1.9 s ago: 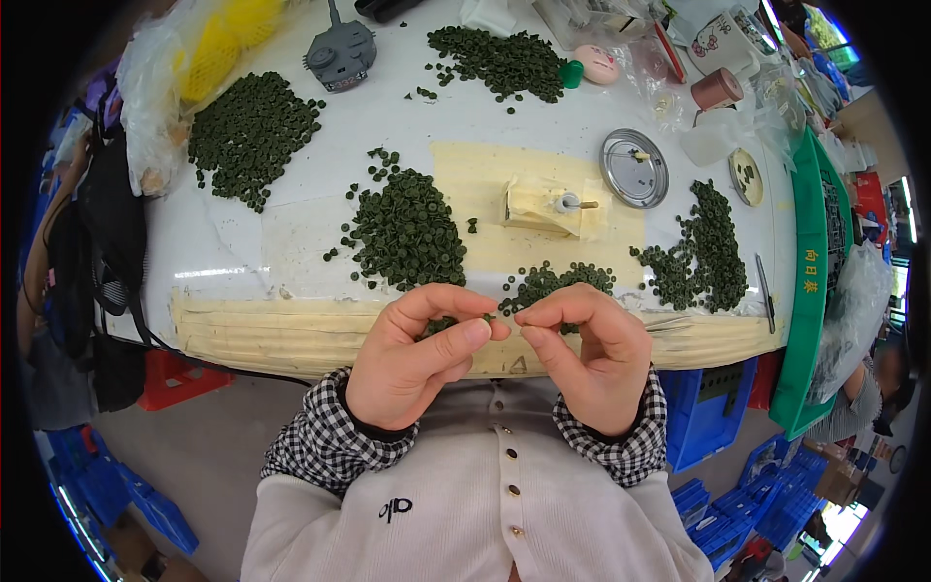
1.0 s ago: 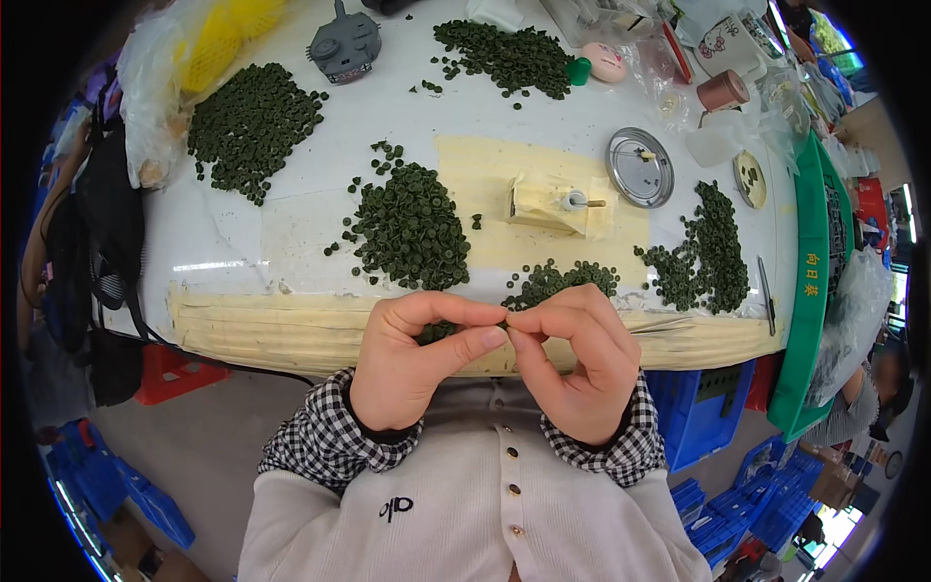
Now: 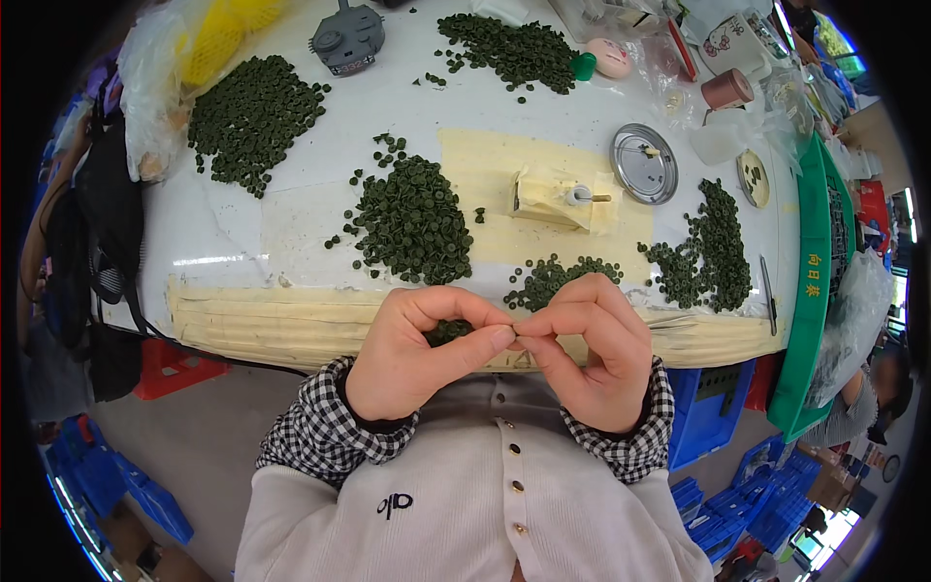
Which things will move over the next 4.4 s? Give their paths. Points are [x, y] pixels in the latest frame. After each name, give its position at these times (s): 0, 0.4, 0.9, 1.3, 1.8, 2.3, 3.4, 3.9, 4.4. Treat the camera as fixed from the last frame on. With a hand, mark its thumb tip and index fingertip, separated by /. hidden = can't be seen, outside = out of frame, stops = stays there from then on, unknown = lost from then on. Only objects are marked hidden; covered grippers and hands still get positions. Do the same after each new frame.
handful of dark green plastic wheels: [448, 332] [445, 338] [446, 337] [444, 338] [388, 308] [405, 326] hidden [444, 317] [438, 317]
left hand: [499, 336]/[508, 333] [498, 339]/[505, 332] [499, 342]/[508, 332] [495, 342]/[499, 334] [390, 261]/[414, 268] [403, 276]/[446, 264] [471, 297]/[505, 294] [473, 307]/[497, 301] [472, 301]/[493, 293]
right hand: [530, 337]/[532, 321] [527, 337]/[536, 324] [533, 337]/[534, 325] [525, 339]/[526, 327] [540, 311]/[546, 302] [530, 295]/[536, 286] [542, 327]/[541, 312] [537, 328]/[542, 312] [534, 320]/[539, 307]

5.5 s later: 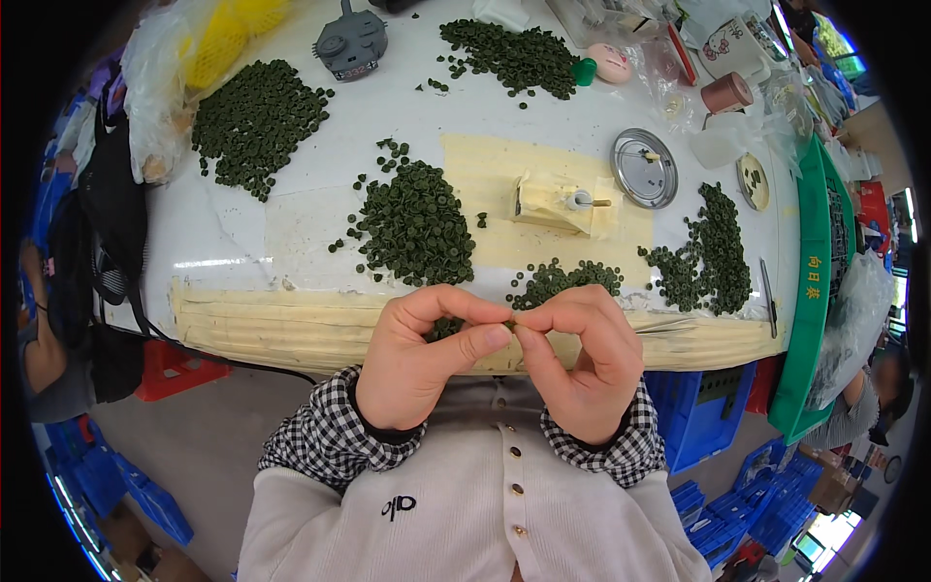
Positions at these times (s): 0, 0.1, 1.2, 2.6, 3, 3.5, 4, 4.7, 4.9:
handful of dark green plastic wheels: [444, 327] [442, 326] [449, 344] [424, 324] [393, 314] [397, 330] hidden hidden hidden
small dark green plastic wheel: [511, 324] [509, 322] [516, 343] [487, 310] hidden hidden hidden hidden hidden
left hand: [496, 338]/[498, 319] [493, 335]/[496, 316] [501, 346]/[512, 342] [466, 313]/[477, 315] [395, 277]/[419, 264] [385, 274]/[432, 273] [432, 292]/[477, 288] [475, 313]/[505, 309] [476, 314]/[503, 317]
right hand: [526, 330]/[534, 314] [525, 333]/[529, 317] [527, 349]/[535, 335] [546, 329]/[551, 315] [533, 309]/[541, 299] [518, 302]/[525, 297] [546, 298]/[554, 286] [532, 339]/[550, 330] [529, 339]/[546, 330]

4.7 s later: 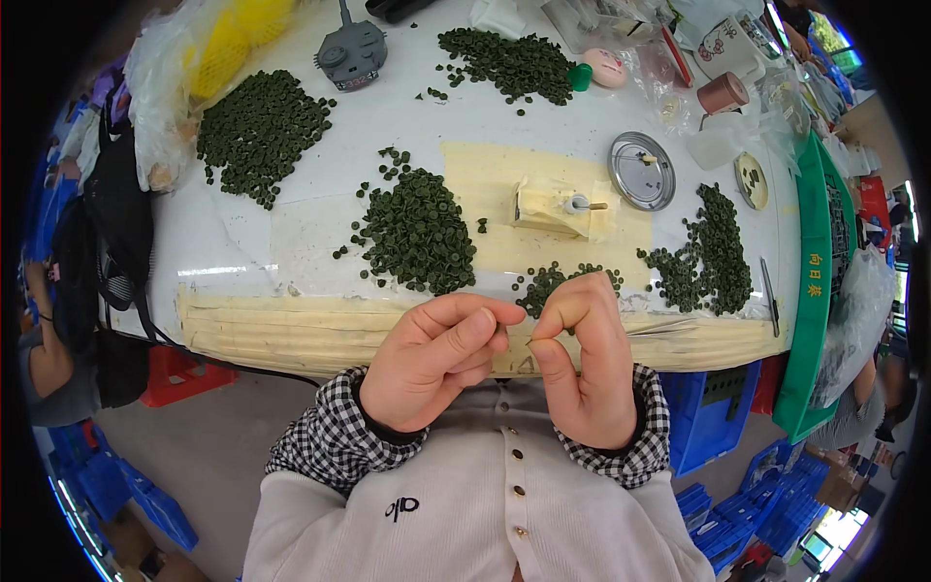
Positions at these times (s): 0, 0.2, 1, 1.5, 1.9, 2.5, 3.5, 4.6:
handful of dark green plastic wheels: hidden hidden [449, 338] [449, 338] [449, 337] [449, 336] [441, 343] [388, 310]
left hand: [477, 316]/[506, 312] [478, 317]/[504, 320] [497, 329]/[502, 346] [482, 310]/[495, 331] [487, 312]/[499, 330] [498, 324]/[512, 329] [499, 339]/[508, 329] [395, 268]/[417, 259]
right hand: [532, 341]/[550, 331] [530, 341]/[546, 332] [520, 346]/[530, 334] [518, 331]/[519, 315] [520, 333]/[521, 312] [530, 332]/[527, 312] [529, 336]/[528, 321] [556, 328]/[558, 314]

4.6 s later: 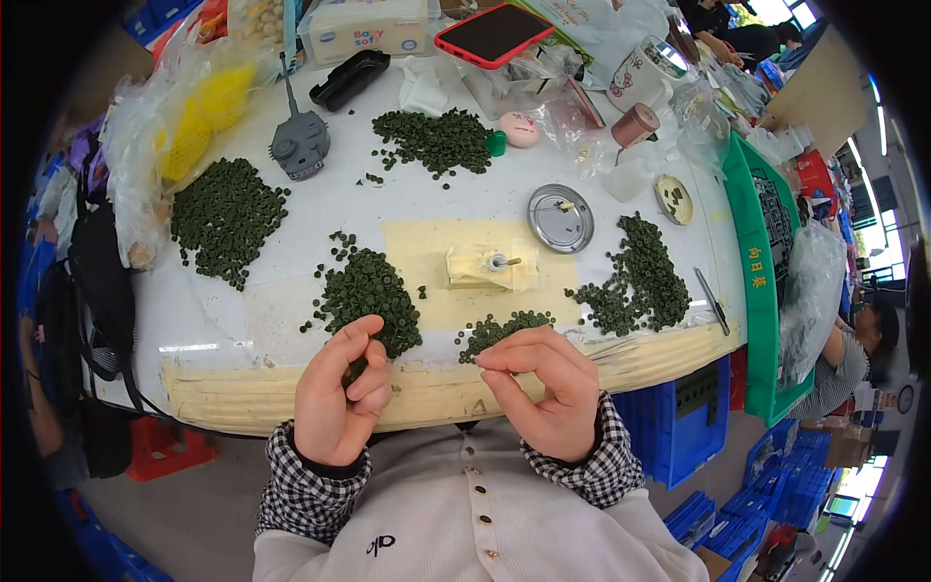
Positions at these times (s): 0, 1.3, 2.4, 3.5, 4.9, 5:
handful of dark green plastic wheels: [354, 371] [384, 399] hidden [405, 373] [396, 375] [396, 376]
left hand: [356, 335]/[373, 326] [391, 355]/[417, 350] [420, 367]/[439, 357] [431, 364]/[447, 351] [433, 365]/[433, 349] [435, 368]/[435, 352]
right hand: [496, 368]/[494, 356] [523, 350]/[514, 335] [505, 357]/[497, 343] [470, 367]/[470, 354] [470, 379]/[456, 355] [471, 378]/[457, 356]

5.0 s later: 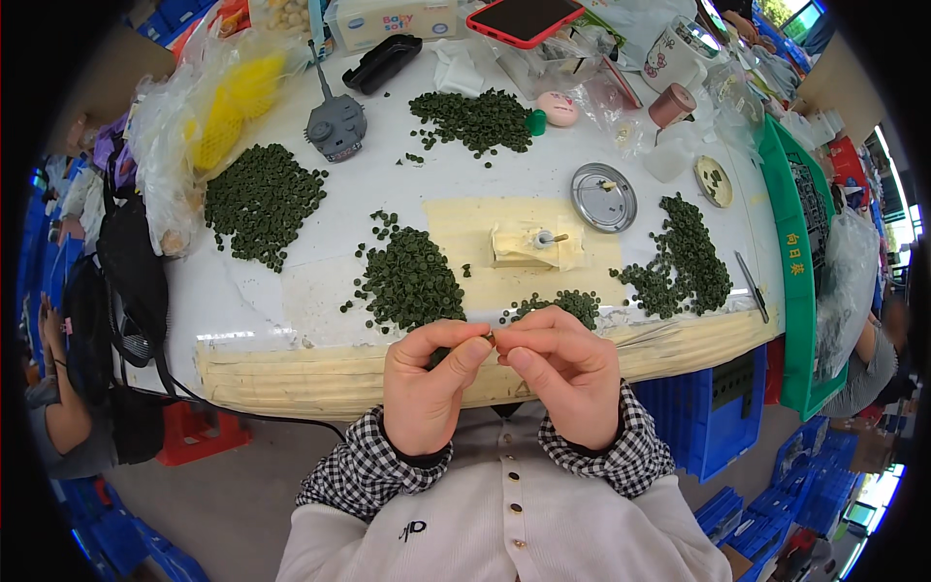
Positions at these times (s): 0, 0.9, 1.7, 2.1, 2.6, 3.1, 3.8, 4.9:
handful of dark green plastic wheels: [438, 356] [460, 364] [452, 372] [448, 374] [413, 362] [415, 365] hidden [451, 365]
small dark green plastic wheel: [489, 339] [509, 369] [512, 371] [507, 365] hidden hidden hidden hidden
left hand: [478, 348]/[478, 331] [500, 369]/[509, 355] [497, 372]/[507, 367] [494, 369]/[504, 362] [414, 323]/[434, 326] [406, 322]/[431, 309] [454, 343]/[486, 339] [485, 361]/[494, 343]
right hand: [515, 358]/[500, 336] [521, 376]/[524, 365] [526, 372]/[526, 360] [520, 369]/[521, 357] [559, 335]/[559, 317] [521, 338]/[527, 330] [547, 336]/[541, 322] [523, 353]/[512, 339]

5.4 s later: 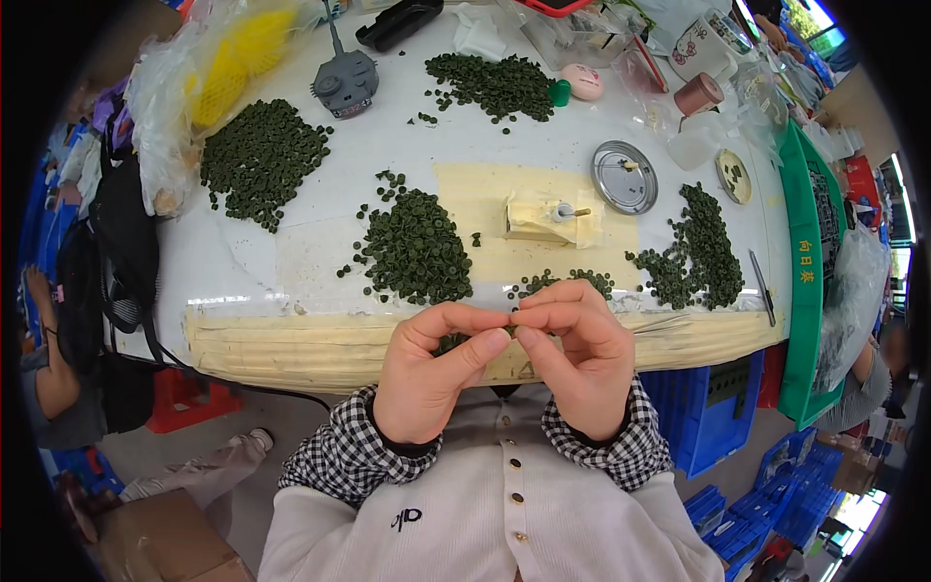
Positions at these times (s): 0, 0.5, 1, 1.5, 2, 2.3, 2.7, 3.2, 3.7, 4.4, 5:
handful of dark green plastic wheels: [449, 343] [459, 347] [453, 353] [448, 355] [444, 357] [424, 348] [403, 338] [425, 346] [433, 342] [444, 336] [454, 341]
small dark green plastic wheel: [509, 330] [513, 345] [516, 351] [513, 348] [507, 347] hidden hidden hidden hidden hidden hidden
small dark green plastic wheel: hidden hidden hidden hidden hidden hidden hidden hidden [473, 312] [488, 320] [505, 332]
left hand: [494, 338]/[497, 322] [492, 344]/[501, 330] [499, 351]/[514, 343] [497, 351]/[508, 343] [493, 350]/[501, 338] [441, 302]/[459, 303] [406, 294]/[426, 267] [421, 297]/[459, 286] [454, 311]/[477, 293] [471, 324]/[485, 305] [487, 335]/[497, 324]
right hand: [524, 338]/[520, 318] [521, 358]/[519, 335] [525, 351]/[525, 336] [526, 351]/[522, 337] [521, 350]/[516, 334] [542, 333]/[542, 308] [569, 306]/[574, 295] [522, 295]/[531, 286] [532, 327]/[529, 306] [541, 329]/[536, 307] [527, 336]/[528, 321]

